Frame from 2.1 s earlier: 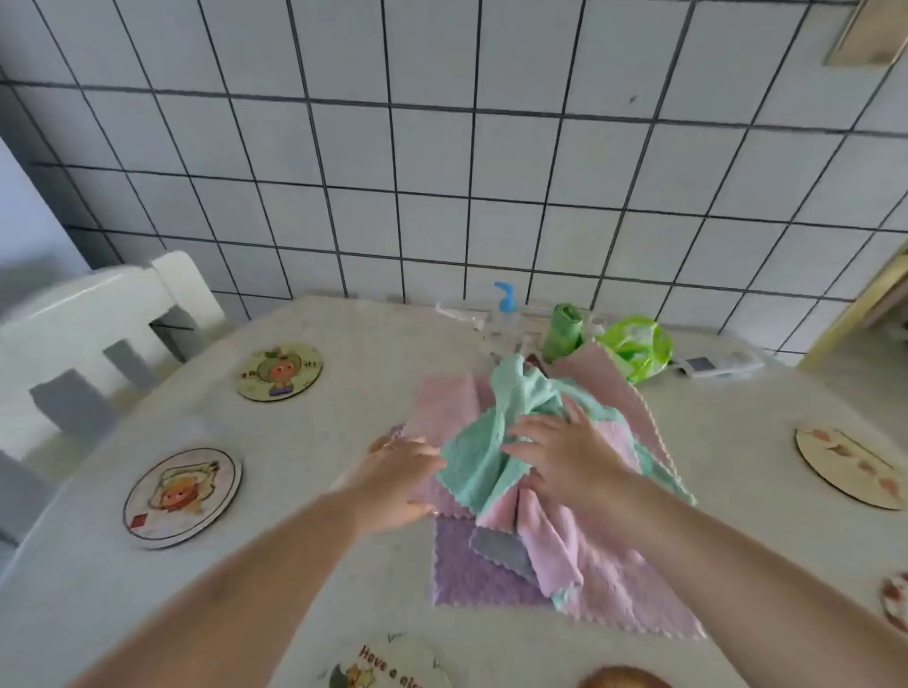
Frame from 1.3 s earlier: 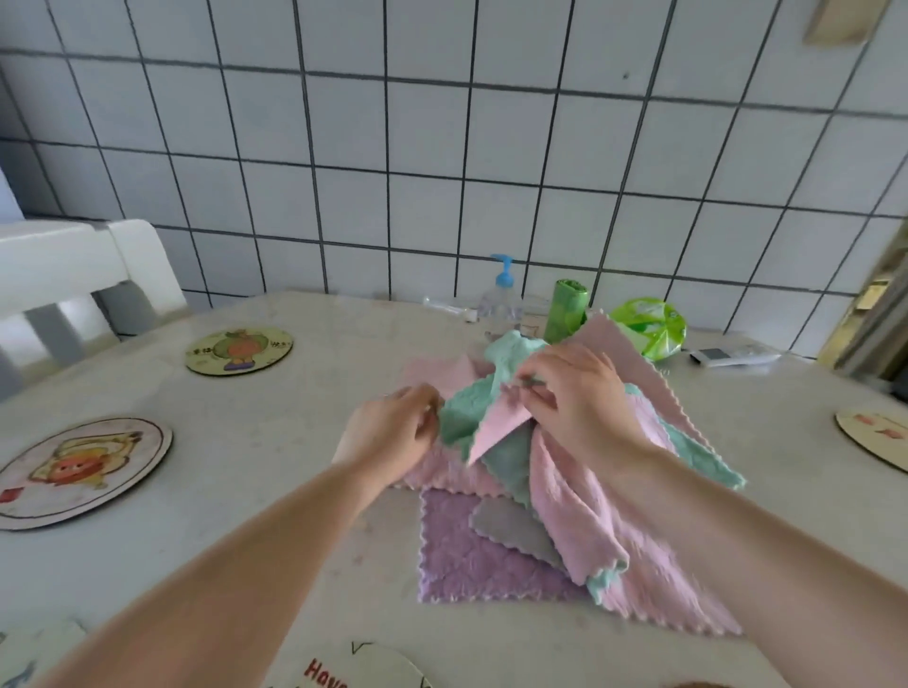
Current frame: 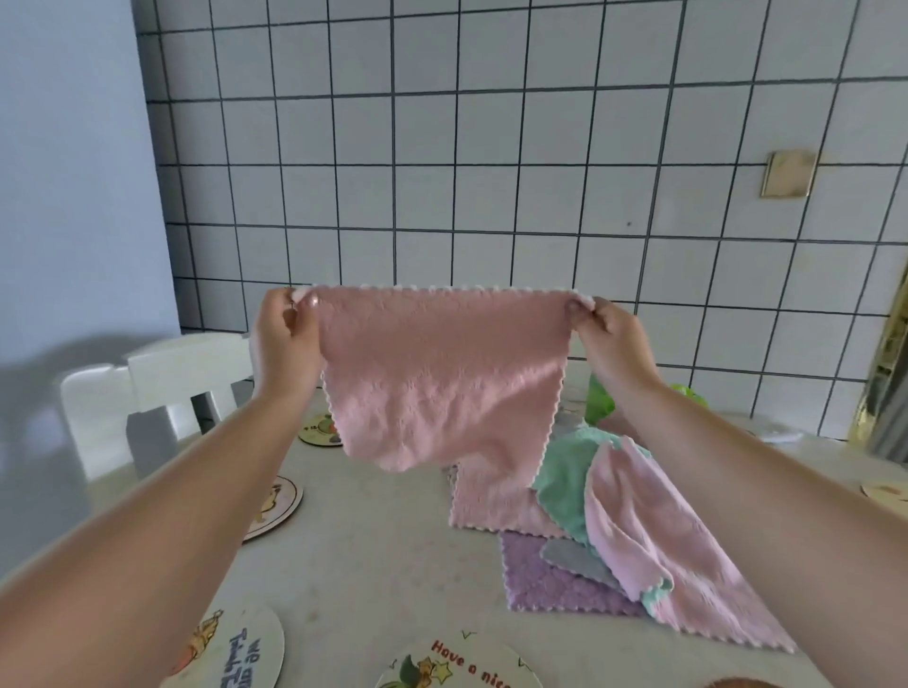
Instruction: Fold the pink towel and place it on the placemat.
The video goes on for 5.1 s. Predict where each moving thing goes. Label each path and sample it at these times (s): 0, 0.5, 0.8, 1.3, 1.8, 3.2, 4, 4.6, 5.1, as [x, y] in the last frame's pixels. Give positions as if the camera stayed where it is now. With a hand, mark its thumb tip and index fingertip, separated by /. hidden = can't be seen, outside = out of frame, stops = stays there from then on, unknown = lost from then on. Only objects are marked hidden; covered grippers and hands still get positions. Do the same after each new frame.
pink towel with green backing: [443, 379] [436, 629] outside outside [435, 675] [430, 683] [422, 673] [437, 644] [454, 652]
left hand: [309, 293]/[310, 302] [269, 597]/[273, 618] outside [281, 627]/[266, 654] [306, 595]/[291, 610] outside/[330, 612] outside [374, 663]/[388, 662] [371, 613]/[383, 578]
right hand: [573, 300]/[570, 329] [577, 566]/[557, 585] [585, 661]/outside [557, 612]/[586, 651] [545, 591]/[562, 614] outside/[504, 602] [418, 614]/[420, 601] [442, 556]/[441, 538] [477, 580]/[450, 559]

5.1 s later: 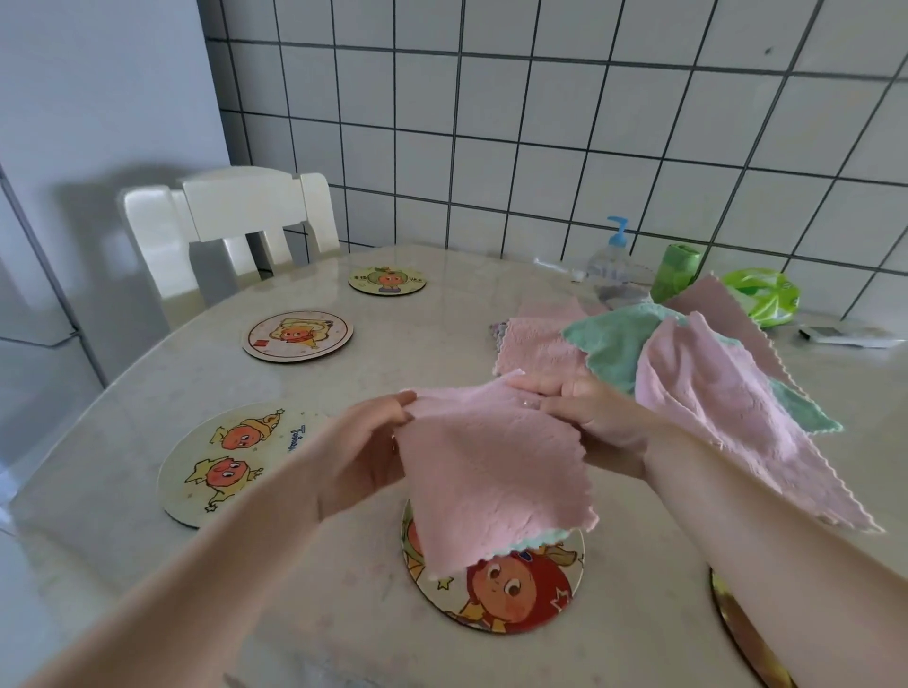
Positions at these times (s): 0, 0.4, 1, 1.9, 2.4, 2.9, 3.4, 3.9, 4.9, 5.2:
pink towel with green backing: [491, 468] [481, 483] [487, 516] [472, 413] [464, 425] [462, 430] [454, 431] [462, 431] [416, 296] [396, 269]
left hand: [417, 423]/[429, 400] [401, 455]/[421, 402] [412, 542]/[467, 530] [429, 379]/[429, 408] [440, 414]/[440, 386] [442, 405]/[441, 379] [443, 421]/[421, 381] [407, 415]/[409, 394] [386, 285]/[398, 269] [361, 261]/[380, 249]
right hand: [521, 412]/[495, 392] [530, 449]/[516, 410] [548, 508]/[520, 478] [511, 388]/[523, 409] [495, 395]/[502, 357] [477, 383]/[469, 359] [458, 419]/[491, 381] [520, 396]/[515, 376] [449, 298]/[442, 289] [429, 277]/[421, 260]

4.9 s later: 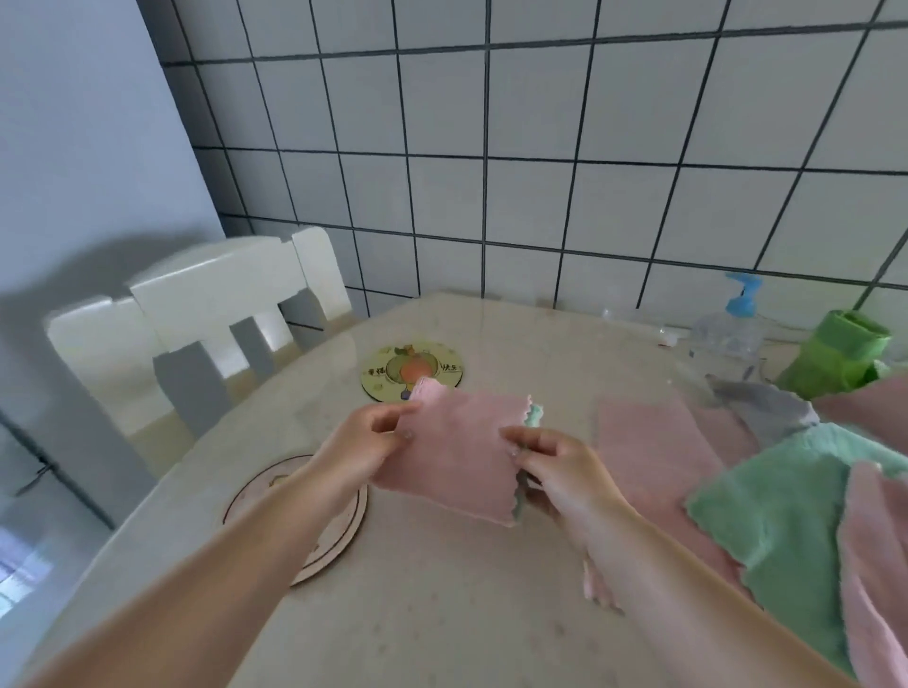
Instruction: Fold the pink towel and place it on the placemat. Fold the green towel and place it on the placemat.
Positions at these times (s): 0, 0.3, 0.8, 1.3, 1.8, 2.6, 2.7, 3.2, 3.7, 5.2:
pink towel with green backing: [454, 451] [422, 384] [413, 361] [415, 362] [420, 369] [410, 369] stops
green towel with pink backing: [787, 525] [787, 525] [787, 525] [787, 525] [787, 525] [787, 525] [787, 525] [849, 485] [772, 432] [689, 396]
left hand: [410, 431]/[425, 402] [374, 376]/[399, 350] [364, 355]/[388, 331] [403, 342]/[422, 331] [420, 360]/[405, 336] [626, 455]/[623, 456] [671, 491]/[666, 492] [768, 482]/[776, 492] [759, 340]/[788, 340] [304, 198]/[298, 244]
right hand: [504, 451]/[494, 443] [470, 398]/[457, 375] [445, 378]/[442, 359] [425, 364]/[436, 344] [419, 366]/[457, 348] [655, 460]/[651, 433] [717, 511]/[709, 468] [807, 488]/[739, 449] outside/[889, 363] outside

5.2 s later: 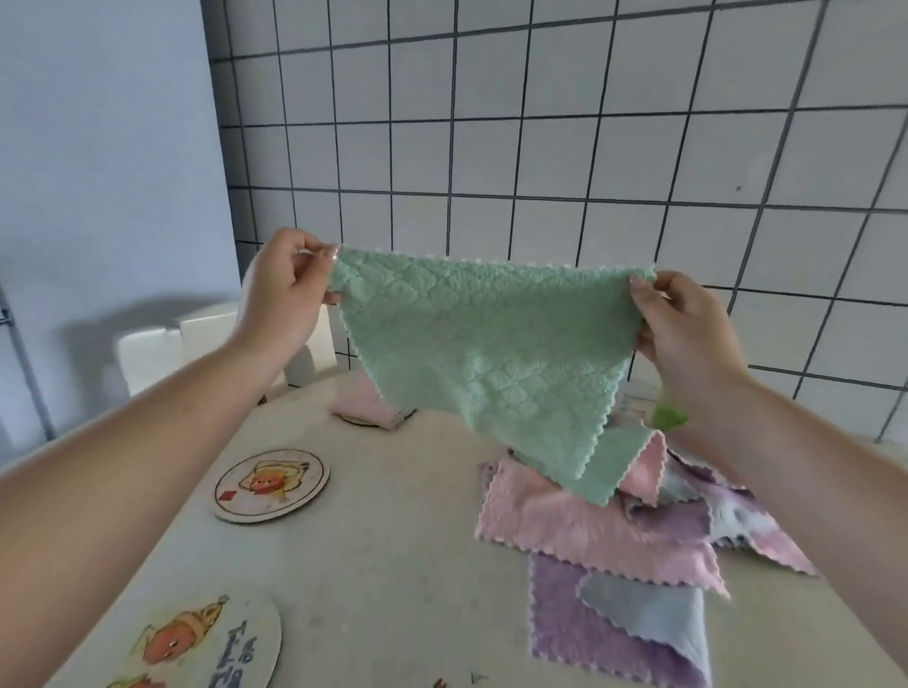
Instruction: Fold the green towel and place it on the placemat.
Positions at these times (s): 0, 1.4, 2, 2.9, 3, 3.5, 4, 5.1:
green towel with pink backing: [494, 348] outside outside outside outside outside outside outside
left hand: [329, 243]/[325, 255] outside [292, 664]/[286, 631] outside/[376, 662] outside/[355, 664] outside outside outside/[380, 625]
right hand: [632, 275]/[625, 290] outside [590, 676]/outside outside/[470, 666] outside/[495, 664] [402, 684]/[393, 650] outside/[408, 675] outside/[468, 625]

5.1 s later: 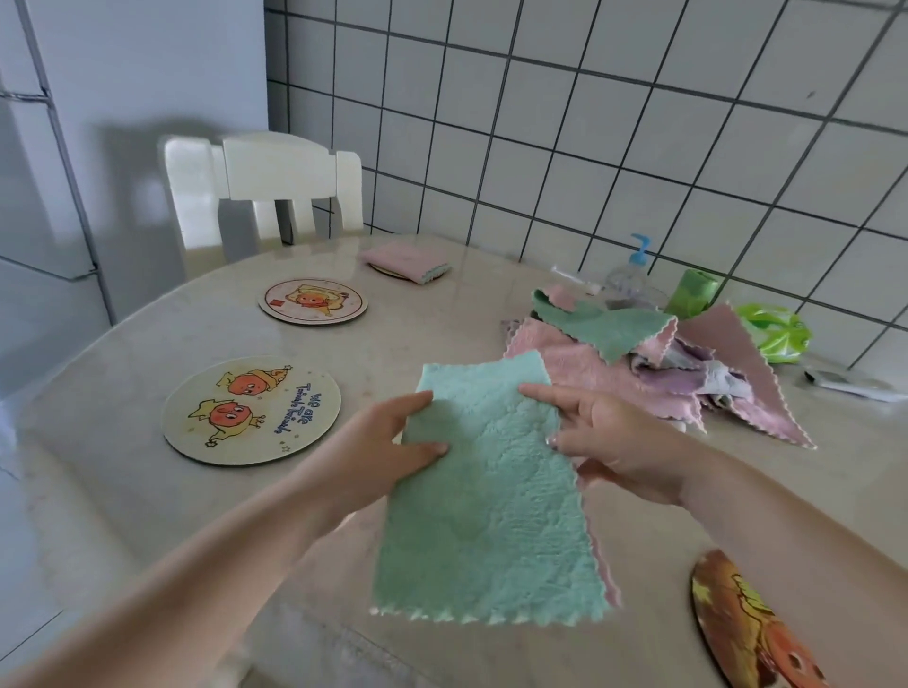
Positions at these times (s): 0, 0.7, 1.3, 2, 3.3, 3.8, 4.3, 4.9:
green towel with pink backing: [490, 489] [469, 517] [476, 482] [479, 474] [456, 476] [465, 466] [496, 476] [475, 407]
left hand: [450, 441]/[436, 385] [369, 531]/[403, 529] [402, 544]/[414, 535] [450, 450]/[449, 417] [456, 460]/[440, 403] [444, 451]/[446, 403] [426, 435]/[448, 385] [412, 368]/[428, 327]
right hand: [543, 446]/[511, 390] [564, 604]/[540, 575] [578, 574]/[560, 563] [540, 453]/[518, 451] [488, 459]/[519, 414] [507, 471]/[517, 432] [484, 453]/[507, 406] [498, 374]/[497, 347]

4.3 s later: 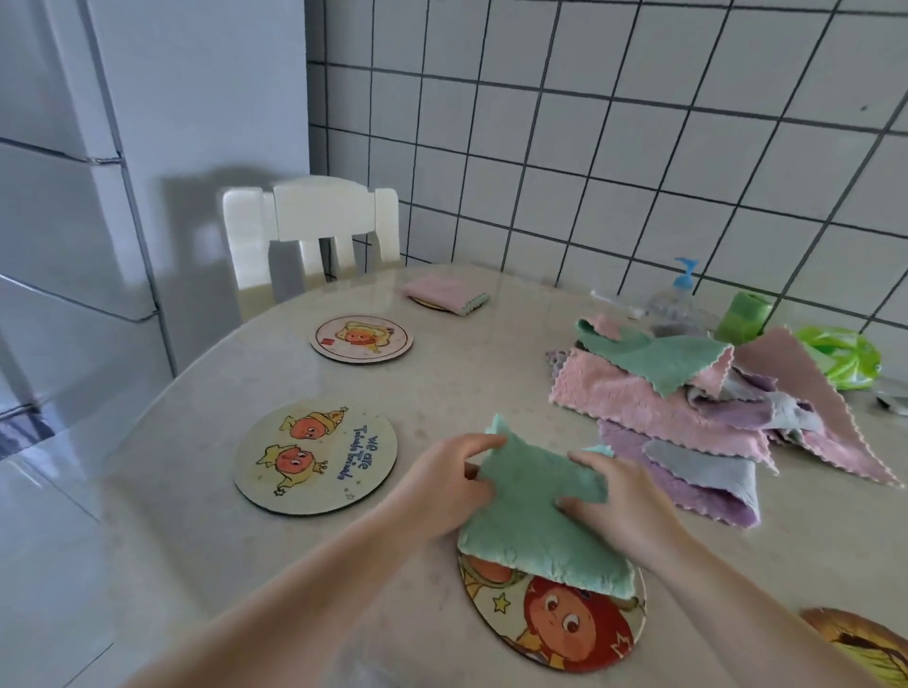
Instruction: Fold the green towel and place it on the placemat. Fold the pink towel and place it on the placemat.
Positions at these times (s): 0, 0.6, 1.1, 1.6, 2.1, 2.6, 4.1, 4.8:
green towel with pink backing: [543, 511] [516, 433] [370, 313] [373, 342] [382, 344] [365, 336] stops
pink towel with green backing: [655, 356] [655, 356] [655, 356] [655, 356] [655, 356] [655, 356] [638, 281] [548, 286]
left hand: [487, 481]/[505, 428] [470, 412]/[483, 370] [340, 295]/[356, 267] [345, 319]/[357, 303] [372, 327]/[362, 304] [460, 324]/[465, 323] [613, 195]/[610, 187] [461, 118]/[448, 139]
right hand: [545, 499]/[565, 447] [557, 417]/[555, 390] [402, 320]/[399, 303] [391, 343]/[395, 324] [366, 340]/[402, 323] [466, 338]/[463, 333] [787, 196]/[796, 152] [776, 207]/[764, 229]

